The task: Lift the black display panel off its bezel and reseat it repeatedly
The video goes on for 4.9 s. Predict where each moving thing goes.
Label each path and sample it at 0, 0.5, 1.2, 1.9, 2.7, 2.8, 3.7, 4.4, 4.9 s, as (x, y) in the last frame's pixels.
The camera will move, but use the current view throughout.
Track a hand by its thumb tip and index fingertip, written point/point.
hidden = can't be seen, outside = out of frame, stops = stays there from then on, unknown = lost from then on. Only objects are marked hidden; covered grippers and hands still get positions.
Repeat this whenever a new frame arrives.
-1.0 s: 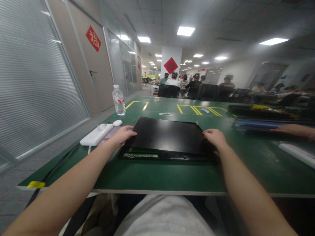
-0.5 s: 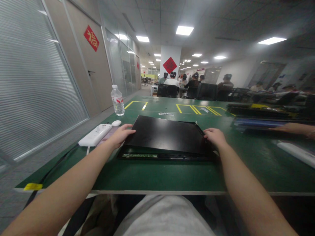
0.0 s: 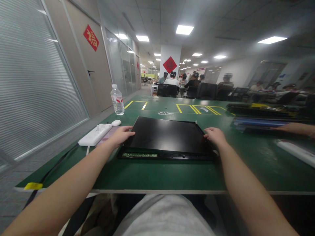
left hand: (138, 134)/(137, 130) (137, 137)/(137, 135) (136, 138)/(136, 135) (137, 139)/(136, 135) (138, 147)/(142, 137) (138, 149)/(143, 138) (135, 150)/(144, 140) (132, 136)/(136, 134) (130, 137)/(136, 137)
right hand: (206, 131)/(204, 131) (205, 132)/(203, 131) (205, 132)/(203, 131) (205, 133)/(202, 132) (203, 133)/(199, 132) (200, 134)/(196, 131) (200, 136)/(195, 135) (205, 136)/(201, 135) (207, 140)/(201, 136)

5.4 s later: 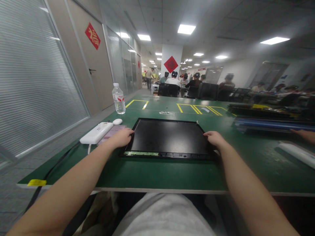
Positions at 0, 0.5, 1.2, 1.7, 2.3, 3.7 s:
left hand: (131, 136)/(136, 136) (130, 136)/(137, 135) (130, 136)/(136, 131) (130, 136)/(136, 133) (130, 137)/(136, 132) (135, 129)/(135, 122)

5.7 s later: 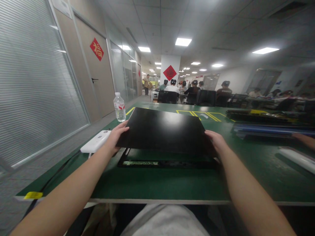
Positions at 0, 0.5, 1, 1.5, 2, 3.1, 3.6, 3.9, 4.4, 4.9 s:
black display panel: (165, 130) (176, 130) (208, 125) (221, 132) (220, 133) (212, 127) (191, 125) (187, 126) (178, 127) (172, 121)
left hand: (131, 129)/(133, 120) (136, 129)/(139, 127) (143, 147)/(142, 137) (143, 150)/(143, 140) (144, 150)/(143, 140) (144, 147)/(144, 140) (137, 136)/(137, 130) (136, 131)/(135, 128) (139, 133)/(137, 130) (137, 131)/(130, 125)
right hand: (204, 132)/(205, 131) (215, 129)/(215, 129) (226, 129)/(232, 130) (231, 133)/(240, 135) (225, 140)/(230, 139) (224, 132)/(228, 132) (221, 129)/(223, 128) unknown

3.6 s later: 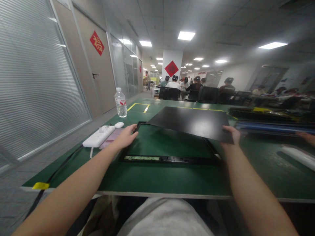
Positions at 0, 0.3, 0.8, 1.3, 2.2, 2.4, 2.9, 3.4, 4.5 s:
black display panel: (193, 122) (188, 123) (180, 124) (174, 118) (170, 131) stops
left hand: (139, 132)/(138, 126) (137, 127)/(137, 124) (140, 129)/(138, 126) (138, 127)/(131, 120) (143, 135)/(137, 129) (143, 136)/(138, 127) (143, 136)/(138, 128) stops

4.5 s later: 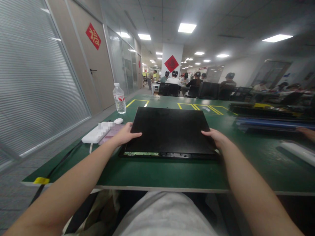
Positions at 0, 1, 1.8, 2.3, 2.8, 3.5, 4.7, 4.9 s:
right hand: (200, 134)/(200, 130) (200, 133)/(200, 130) (200, 133)/(200, 130) (200, 133)/(200, 130) (199, 133)/(201, 131) (201, 133)/(202, 128) (205, 128)/(205, 127) (204, 128)/(204, 127)

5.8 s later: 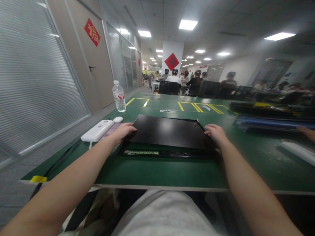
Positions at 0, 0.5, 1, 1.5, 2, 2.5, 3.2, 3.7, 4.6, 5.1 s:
left hand: (139, 130)/(139, 127) (140, 131)/(139, 127) (142, 133)/(139, 127) (141, 132)/(139, 127) (140, 132)/(138, 127) (140, 130)/(137, 127) (140, 128)/(137, 124) (139, 133)/(138, 130) (139, 135)/(136, 132) (139, 136)/(135, 133)
right hand: (204, 127)/(205, 127) (205, 129)/(205, 128) (204, 130)/(204, 129) (204, 130)/(204, 130) (205, 131)/(204, 129) (207, 136)/(203, 134) (208, 139)/(203, 134) stops

